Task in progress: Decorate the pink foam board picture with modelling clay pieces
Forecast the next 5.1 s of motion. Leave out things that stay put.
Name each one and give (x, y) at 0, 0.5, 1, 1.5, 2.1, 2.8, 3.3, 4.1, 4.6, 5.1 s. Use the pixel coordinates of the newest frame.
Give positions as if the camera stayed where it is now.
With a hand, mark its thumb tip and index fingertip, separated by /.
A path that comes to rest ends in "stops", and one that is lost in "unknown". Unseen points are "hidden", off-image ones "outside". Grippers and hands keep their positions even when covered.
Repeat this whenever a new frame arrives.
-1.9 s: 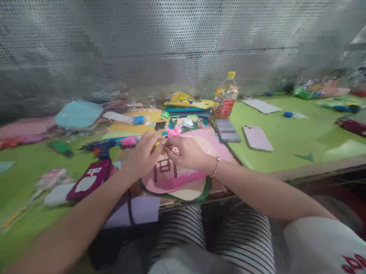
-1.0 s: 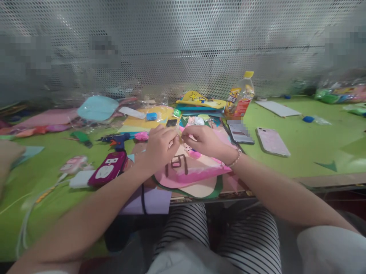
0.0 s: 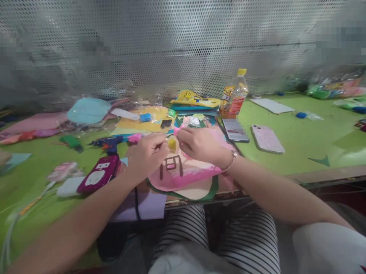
yellow clay in clear bag: (172, 143) (170, 144) (170, 146) (169, 145) (170, 148) (171, 150) (163, 139) (142, 144) (142, 153) (144, 152)
right hand: (180, 142)/(180, 146) (180, 138)/(184, 143) (179, 142)/(177, 146) (178, 141)/(177, 146) (182, 145)/(181, 144) (183, 146)/(184, 152) (186, 134)/(191, 140) (179, 144)/(180, 146) (172, 155)/(175, 158) (164, 156)/(164, 158)

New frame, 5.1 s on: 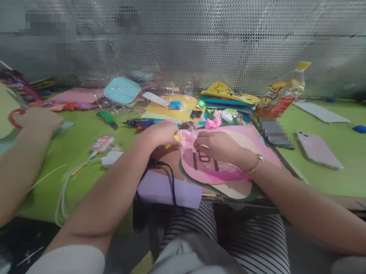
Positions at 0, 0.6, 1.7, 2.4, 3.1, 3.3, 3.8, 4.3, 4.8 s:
yellow clay in clear bag: (177, 139) (177, 138) (178, 138) (177, 138) (177, 138) (176, 138) (179, 126) (196, 125) (197, 136)
left hand: (180, 146)/(172, 142) (182, 145)/(173, 142) (181, 145)/(172, 142) (181, 145)/(172, 143) (181, 145)/(172, 142) (182, 145)/(172, 142) (185, 133)/(176, 130) (206, 128)/(198, 127) (204, 119)/(200, 128)
right hand: (199, 146)/(197, 148) (198, 148)/(193, 150) (195, 149)/(194, 150) (205, 148)/(193, 149) (206, 149)/(194, 150) (205, 150)/(194, 151) (214, 128)/(205, 125) (209, 127)/(209, 132) (211, 129)/(209, 136)

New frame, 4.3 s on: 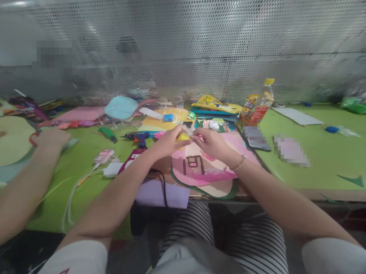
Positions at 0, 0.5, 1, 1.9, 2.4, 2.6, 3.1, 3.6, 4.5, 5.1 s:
yellow clay in clear bag: (184, 136) (184, 146) (188, 149) (172, 135) (164, 129) stops
bright pink clay in clear bag: (160, 135) (160, 135) (160, 135) (161, 135) (161, 140) (161, 138) (190, 147) (192, 144) (196, 151) (195, 152)
left hand: (190, 139)/(185, 138) (187, 131)/(186, 138) (192, 136)/(187, 144) (160, 136)/(164, 129) (164, 146)/(162, 143) (163, 143)/(164, 140) (188, 150)/(190, 146) (191, 149)/(190, 142) (199, 157)/(195, 147) (197, 156)/(194, 145)
right hand: (194, 138)/(195, 141) (194, 139)/(194, 145) (195, 141)/(196, 148) (222, 131)/(227, 139) (218, 137)/(224, 143) (217, 137)/(220, 143) (202, 151)/(200, 152) (208, 146)/(199, 144) (204, 150)/(201, 150) (207, 149)/(206, 153)

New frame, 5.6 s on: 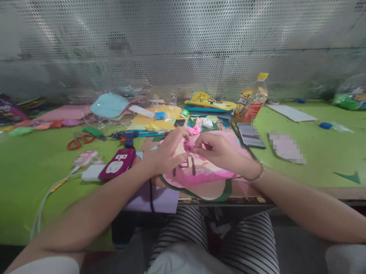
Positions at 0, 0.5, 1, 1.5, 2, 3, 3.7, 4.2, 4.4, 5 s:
bright pink clay in clear bag: (188, 145) (188, 147) (188, 148) (191, 140) (188, 144) (187, 143) (164, 131) (170, 136) (176, 141) (182, 150)
left hand: (190, 154)/(188, 144) (188, 143)/(181, 149) (187, 146)/(181, 156) (191, 149)/(186, 144) (194, 151)/(191, 136) (192, 149)/(190, 140) (170, 136)/(167, 124) (180, 140)/(178, 138) (185, 148)/(185, 139) (192, 156)/(192, 147)
right hand: (193, 149)/(198, 153) (192, 151)/(194, 152) (197, 151)/(196, 156) (204, 144)/(205, 148) (198, 146)/(194, 144) (202, 141)/(199, 142) (205, 131)/(201, 132) (202, 138)/(199, 137) (202, 139)/(199, 139) (201, 150)/(190, 149)

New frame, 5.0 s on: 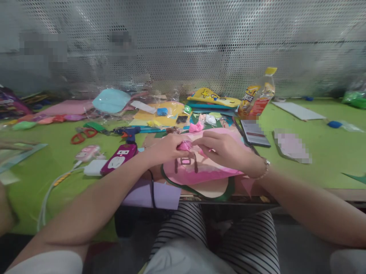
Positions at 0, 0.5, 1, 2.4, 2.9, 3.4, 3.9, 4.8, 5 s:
bright pink clay in clear bag: (185, 146) (189, 152) (167, 129) hidden hidden (145, 142) stops
pale pink clay in clear bag: (170, 141) (170, 141) (170, 141) (164, 138) (160, 136) (156, 134) stops
left hand: (194, 153)/(195, 144) (196, 161)/(189, 159) (177, 131)/(176, 133) (154, 138)/(154, 140) (171, 144)/(176, 142) (192, 142)/(194, 143) (205, 147)/(207, 153) (189, 155)/(194, 159) (189, 158)/(193, 160)
right hand: (204, 147)/(193, 146) (197, 154)/(195, 153) unknown

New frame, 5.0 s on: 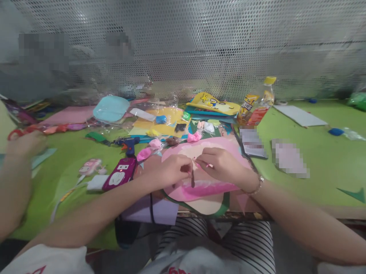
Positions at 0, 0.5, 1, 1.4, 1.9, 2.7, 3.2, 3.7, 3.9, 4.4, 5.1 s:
thin pink modelling tool: (252, 144) (252, 144) (252, 144) (252, 144) (252, 144) (252, 144) (252, 144) (252, 144) (252, 144) (252, 144) (225, 163)
left hand: (187, 173)/(191, 175) (194, 172)/(197, 176) (193, 172)/(196, 170) (195, 175)/(196, 179) (196, 177)/(198, 179) (185, 176)/(197, 173) (185, 175)/(197, 174) (185, 179)/(196, 178) (185, 178)/(194, 178) (186, 179)/(194, 179) (183, 170)/(190, 164)
right hand: (200, 163)/(202, 167) (201, 161)/(203, 166) (202, 161)/(203, 166) (202, 162)/(202, 166) (202, 162)/(201, 166) (204, 160)/(203, 164) (204, 160)/(203, 164) (204, 160)/(203, 164) (203, 160)/(203, 164) (204, 159)/(203, 163) (235, 145)/(214, 162)

